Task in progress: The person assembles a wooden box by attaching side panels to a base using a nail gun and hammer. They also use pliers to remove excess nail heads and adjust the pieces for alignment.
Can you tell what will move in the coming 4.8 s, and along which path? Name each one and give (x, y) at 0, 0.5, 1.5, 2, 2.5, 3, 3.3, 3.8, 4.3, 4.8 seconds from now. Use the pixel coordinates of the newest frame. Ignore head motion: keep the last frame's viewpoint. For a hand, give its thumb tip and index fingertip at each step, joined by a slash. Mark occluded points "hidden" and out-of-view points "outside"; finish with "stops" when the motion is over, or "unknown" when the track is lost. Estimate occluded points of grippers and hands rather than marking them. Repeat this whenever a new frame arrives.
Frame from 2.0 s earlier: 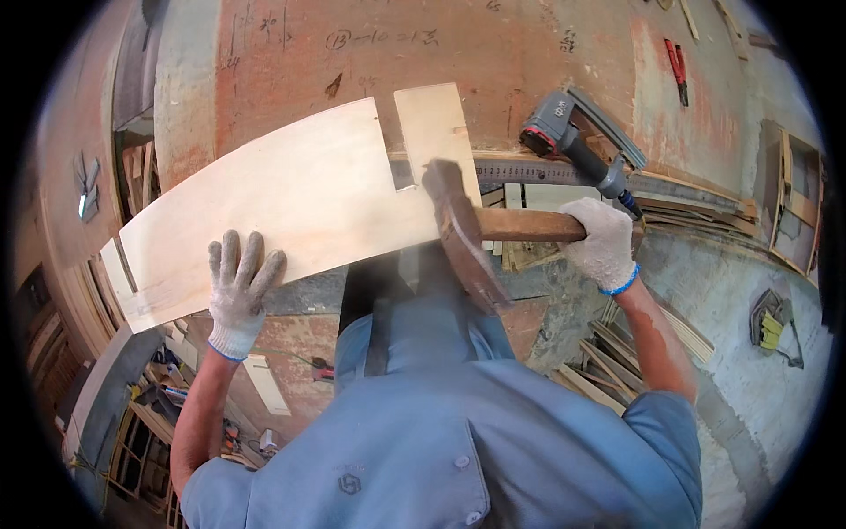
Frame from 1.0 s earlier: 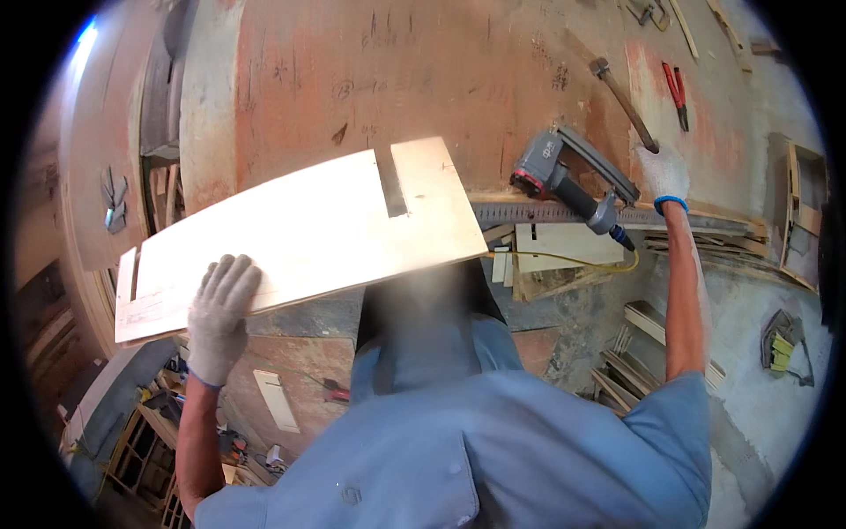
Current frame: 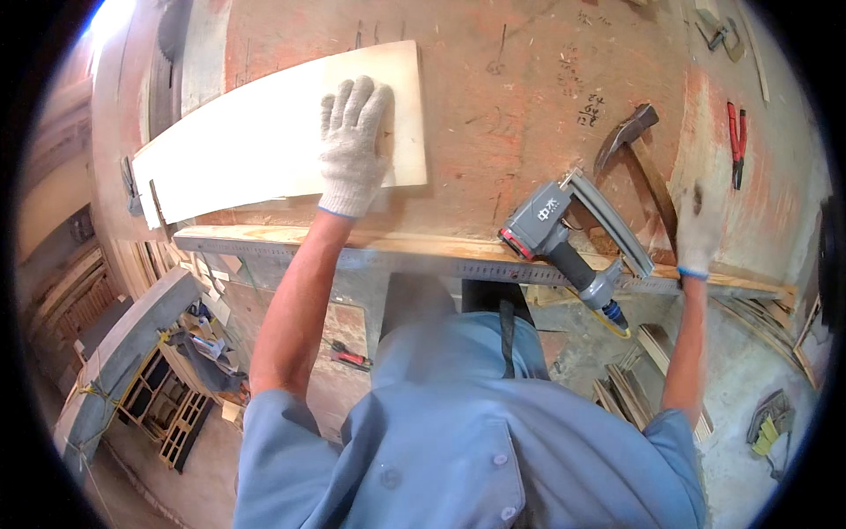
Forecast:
claw hammer with wooden handle: (648, 169) (645, 161) (566, 98) (589, 123) stops
red-handled pliers: (738, 143) (738, 143) (738, 143) (738, 143) (698, 123) (444, 175) (410, 177) (418, 175) (427, 154) (430, 143)
curved slotted plywood panel: (280, 135) (274, 141) (273, 147) (267, 136) (263, 143) stops
left hand: (375, 125)/(385, 87) (378, 128)/(381, 86) (384, 124)/(382, 83) (358, 134)/(369, 90) (450, 180)/(453, 124) (479, 209)/(472, 202) (410, 204)/(424, 207) (406, 212)/(420, 195) (372, 185)/(384, 173) (315, 195)/(323, 181)
right hand: (679, 194)/(695, 185) (646, 200)/(657, 187) (600, 135)/(611, 118) (718, 151)/(730, 150) (703, 157)/(706, 161) (510, 226)/(504, 191) (411, 224)/(430, 195) (431, 210)/(426, 197) (432, 201)/(430, 181) (441, 196)/(431, 172)

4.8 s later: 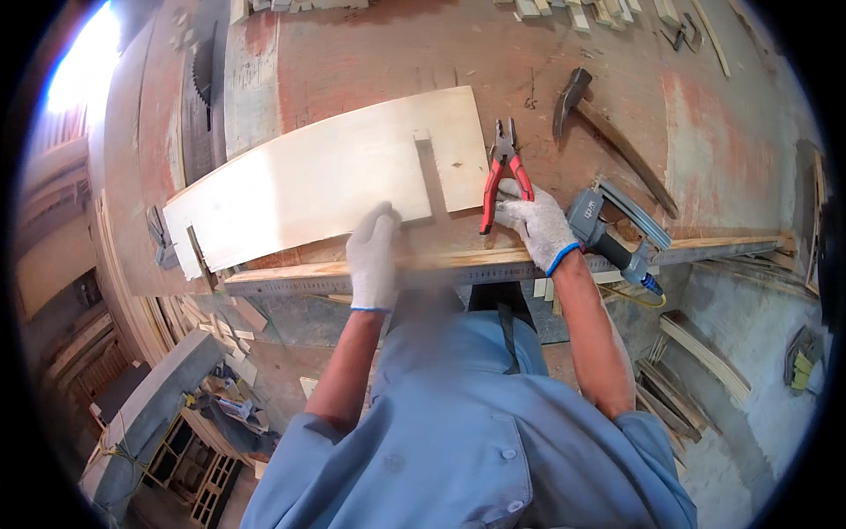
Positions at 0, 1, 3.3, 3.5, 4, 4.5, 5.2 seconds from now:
red-handled pliers: (505, 167) (506, 158) (492, 208) (494, 259) (482, 310) (474, 304) (470, 305)
curved slotted plywood panel: (324, 179) (324, 186) (320, 219) (336, 248) (356, 247) (362, 246) (363, 244)
left hand: (393, 223)/(393, 211) (421, 100)/(397, 97) (424, 280)/(412, 257) (435, 315)/(429, 290) (443, 313)/(442, 293) (451, 322)/(456, 294) (431, 280)/(427, 248)
right hand: (509, 211)/(495, 194) (508, 192)/(500, 186) (501, 263)/(486, 258) (510, 313)/(492, 300) (502, 355)/(479, 347) (479, 350)/(467, 344) (474, 364)/(468, 358)

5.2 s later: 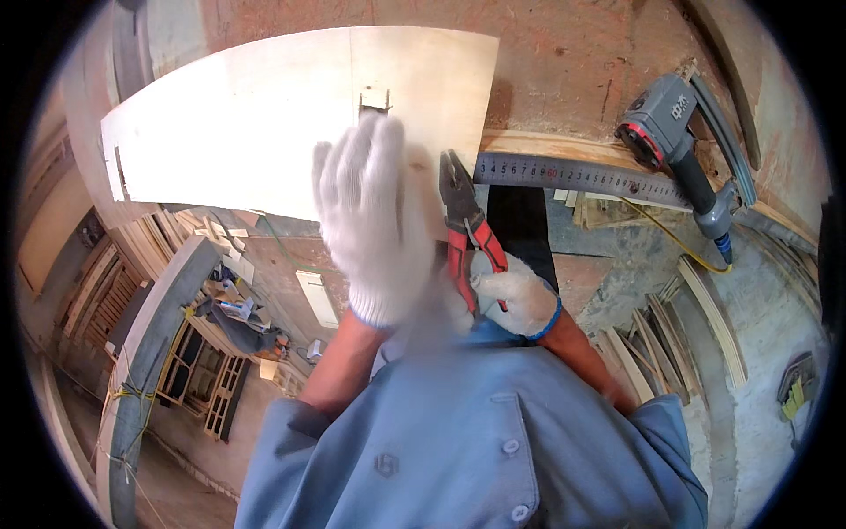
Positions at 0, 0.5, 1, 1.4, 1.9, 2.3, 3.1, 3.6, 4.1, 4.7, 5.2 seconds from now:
red-handled pliers: (467, 225) (465, 229) (458, 228) (450, 228) (451, 222) (451, 229) (654, 123) (516, 238) (472, 223) (446, 255) (548, 205)
curved slotted plywood panel: (293, 122) (277, 127) (254, 137) (262, 130) (269, 128) (253, 130) (260, 105) (280, 112) (289, 111) (266, 106) (279, 111)
left hand: (405, 176)/(397, 121) (406, 156)/(401, 116) (406, 147)/(403, 116) (405, 150)/(400, 119) (401, 129)/(404, 112) (403, 133)/(404, 109) (430, 157)/(430, 116) (423, 161)/(427, 114) stops
right hand: (469, 304)/(460, 296) (472, 308)/(455, 298) (464, 274)/(432, 286) (454, 291)/(444, 288) (461, 272)/(433, 276) (455, 279)/(427, 282) (631, 156)/(598, 137) (525, 307)/(491, 250) (485, 288)/(454, 254) (461, 325)/(413, 313) (541, 272)/(516, 235)

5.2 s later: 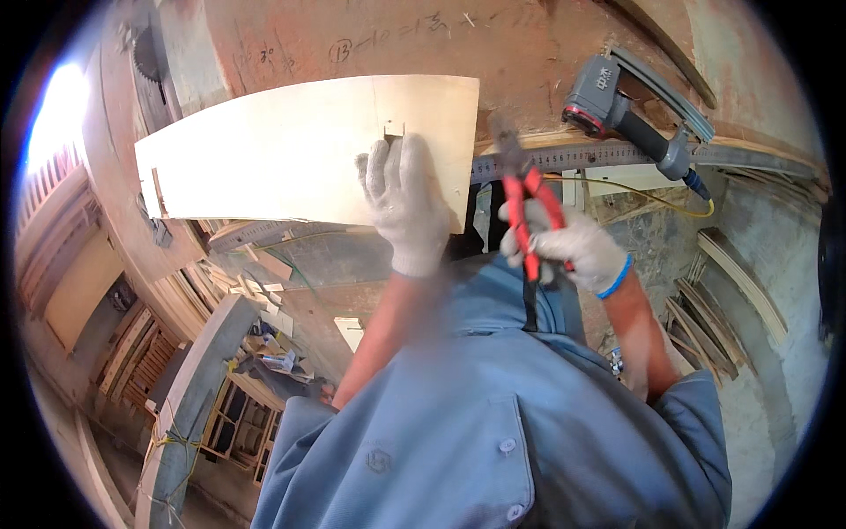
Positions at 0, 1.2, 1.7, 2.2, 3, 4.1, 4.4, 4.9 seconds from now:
claw hammer with wooden handle: (665, 42) (665, 42) (665, 42) (665, 42) (665, 42) outside outside (609, 3)
red-handled pliers: (524, 188) (578, 125) (509, 153) (518, 82) (563, 49) (474, 43) stops
curved slotted plywood panel: hidden hidden hidden (235, 182) outside outside outside outside
curved slotted plywood panel: (311, 152) (304, 149) (305, 150) (275, 112) hidden (158, 44) (172, 50) (184, 53)
left hand: (422, 171)/(416, 139) (424, 174)/(416, 135) (341, 228)/(321, 213) (292, 184)/(282, 147) outside outside outside (256, 10)/outside
right hand: (528, 239)/(507, 219) (566, 164)/(533, 151) (510, 200)/(488, 195) (524, 122)/(480, 126) (559, 75)/(535, 73) (635, 43)/(654, 50) (633, 87)/(639, 81) (538, 127)/(554, 116)

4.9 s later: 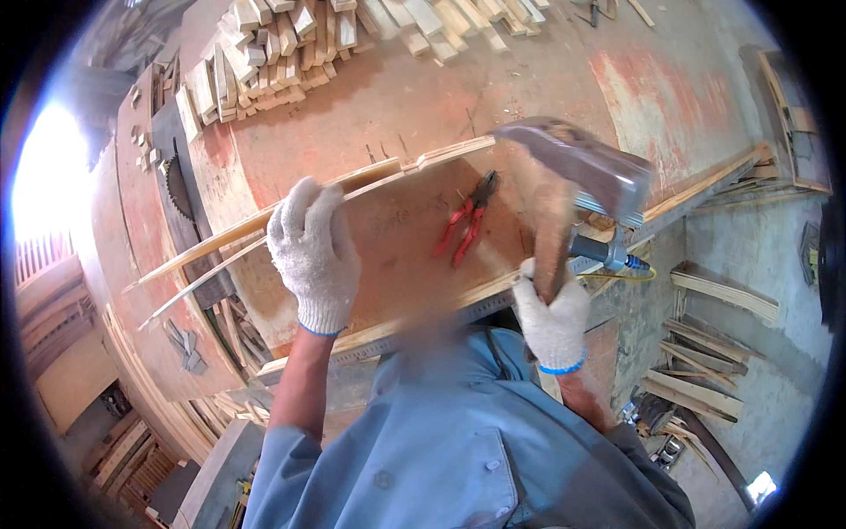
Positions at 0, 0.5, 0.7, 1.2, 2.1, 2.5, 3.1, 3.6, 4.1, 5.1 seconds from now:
claw hammer with wooden handle: (555, 218) (525, 228) (511, 245) (500, 235) (539, 196) (520, 234) (548, 148) (484, 118) (482, 107) (487, 120)
curved slotted plywood panel: (344, 196) (342, 204) (346, 213) (343, 208) (327, 177) (333, 179) (343, 238) (333, 233) (331, 230) (325, 193)
curved slotted plywood panel: (258, 222) (263, 224) (271, 229) (247, 232) (326, 118) (326, 118) (301, 147) stops
left hand: (333, 209)/(336, 190) (336, 214)/(335, 194) (345, 225)/(344, 204) (337, 220)/(340, 201) (326, 149)/(310, 137) (319, 160)/(309, 145) (334, 261)/(347, 238) (340, 252)/(345, 229) (343, 250)/(346, 228) (330, 176)/(327, 161)
right hand: (520, 280)/(528, 269) (502, 277)/(507, 275) (489, 276)/(496, 281) (504, 262)/(514, 264) (515, 238)/(515, 238) (497, 277)/(500, 282) (533, 196)/(539, 198) (508, 153)/(526, 150) (511, 154)/(530, 152) (523, 166)/(540, 159)

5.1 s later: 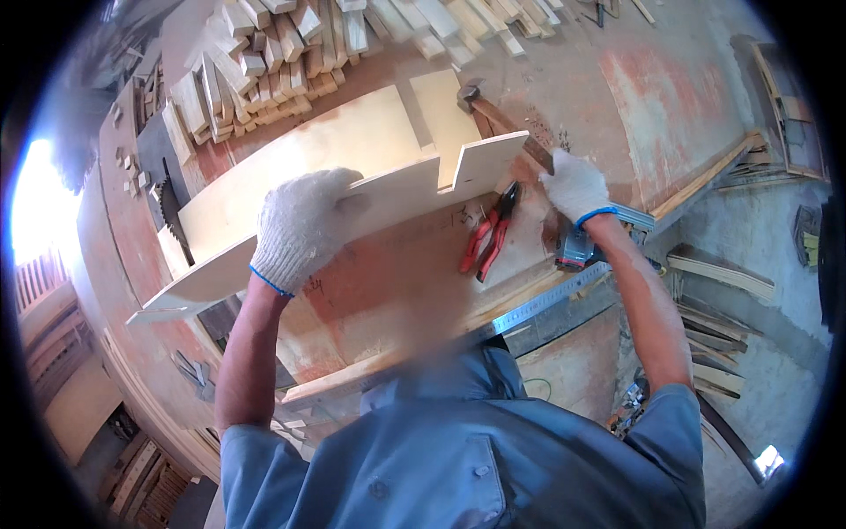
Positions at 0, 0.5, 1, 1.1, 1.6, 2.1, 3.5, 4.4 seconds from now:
claw hammer with wooden handle: (509, 130) (571, 140) stops
curved slotted plywood panel: (350, 218) (331, 184) (316, 191) (311, 194) (307, 198) (347, 200) (392, 166) (381, 153)
left hand: (356, 200)/(349, 182) (293, 140)/(285, 124) (173, 270)/(166, 273) (169, 275)/(169, 281) (177, 256)/(180, 265) (187, 297)/(193, 306) (317, 286)/(317, 278) (456, 149)/(450, 135)
right hand: (543, 174)/(558, 165) (564, 184)/(576, 164) (459, 151)/(476, 136) (466, 151)/(481, 139) (507, 129)/(507, 132) (503, 125)/(504, 131) (601, 147)/(591, 149) (542, 4)/(558, 9)

